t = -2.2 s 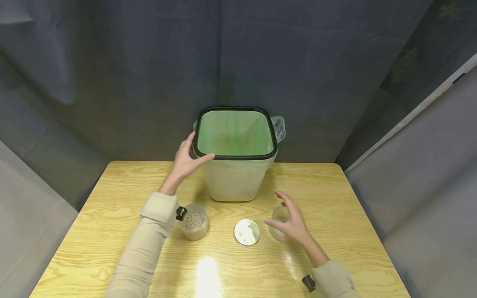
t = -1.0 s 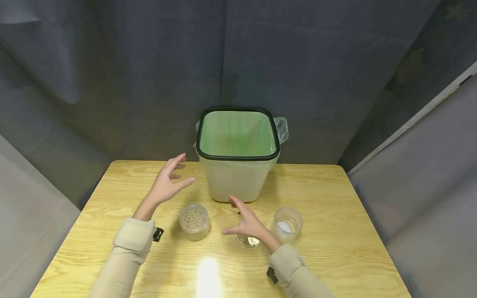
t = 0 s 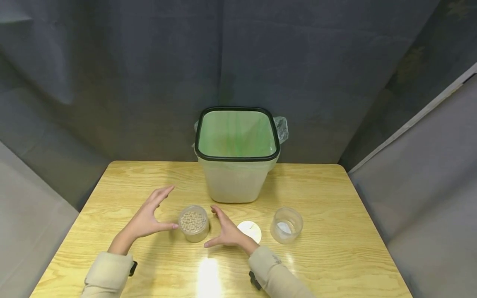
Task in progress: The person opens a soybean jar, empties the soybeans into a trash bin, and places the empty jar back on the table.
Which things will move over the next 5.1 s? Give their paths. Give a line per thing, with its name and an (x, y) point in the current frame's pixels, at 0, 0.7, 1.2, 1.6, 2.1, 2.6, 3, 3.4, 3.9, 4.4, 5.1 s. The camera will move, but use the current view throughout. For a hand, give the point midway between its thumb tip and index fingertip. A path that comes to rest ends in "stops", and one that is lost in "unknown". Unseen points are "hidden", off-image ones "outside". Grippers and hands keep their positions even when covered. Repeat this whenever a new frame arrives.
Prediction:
clear plastic jar of soybeans: (195, 224) (195, 224) (195, 224) (196, 226) (199, 228) (203, 224) (204, 224) (206, 220) (207, 220) (209, 219) (212, 221)
translucent round plastic lid: (193, 220) (193, 220) (193, 220) (194, 222) (196, 225) (198, 221) (200, 220) (203, 217) (203, 217) (205, 216) (207, 218)
left hand: (185, 204) (182, 210) (184, 207) (190, 208) (202, 214) (212, 219) (214, 218) (215, 211) (213, 213) (213, 210) (214, 214)
right hand: (216, 221) (207, 221) (202, 221) (204, 223) (206, 227) (210, 223) (212, 223) (214, 219) (216, 218) (217, 217) (220, 220)

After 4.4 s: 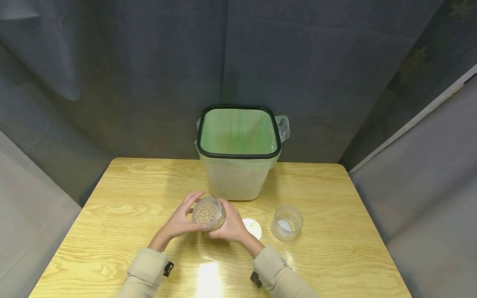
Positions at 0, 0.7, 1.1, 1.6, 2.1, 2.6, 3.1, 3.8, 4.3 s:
clear plastic jar of soybeans: (210, 215) (213, 217) (216, 218) (221, 218) (222, 218) (222, 217) (228, 217) (239, 205) (244, 203)
translucent round plastic lid: (207, 212) (209, 214) (211, 216) (216, 217) (217, 216) (218, 215) (223, 215) (232, 203) (231, 196)
left hand: (215, 207) (215, 211) (221, 211) (224, 216) (224, 217) (226, 214) (230, 214) (240, 201) (239, 194)
right hand: (218, 214) (221, 217) (225, 217) (229, 217) (230, 217) (231, 216) (236, 215) (246, 205) (251, 202)

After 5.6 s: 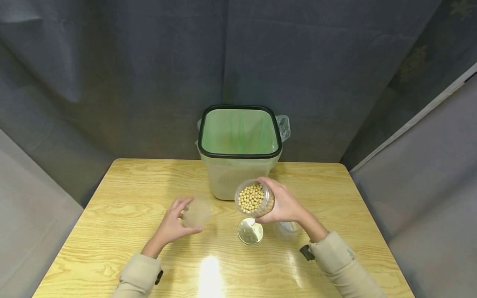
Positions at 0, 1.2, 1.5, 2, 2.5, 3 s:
clear plastic jar of soybeans: (254, 199) (258, 196) (260, 193) (264, 191) (267, 184) (272, 166)
translucent round plastic lid: (196, 213) (197, 231) stops
left hand: (207, 211) (207, 221) (206, 208) (207, 184) (207, 161) (212, 147)
right hand: (262, 198) (266, 196) (268, 194) (272, 192) (274, 184) (278, 168)

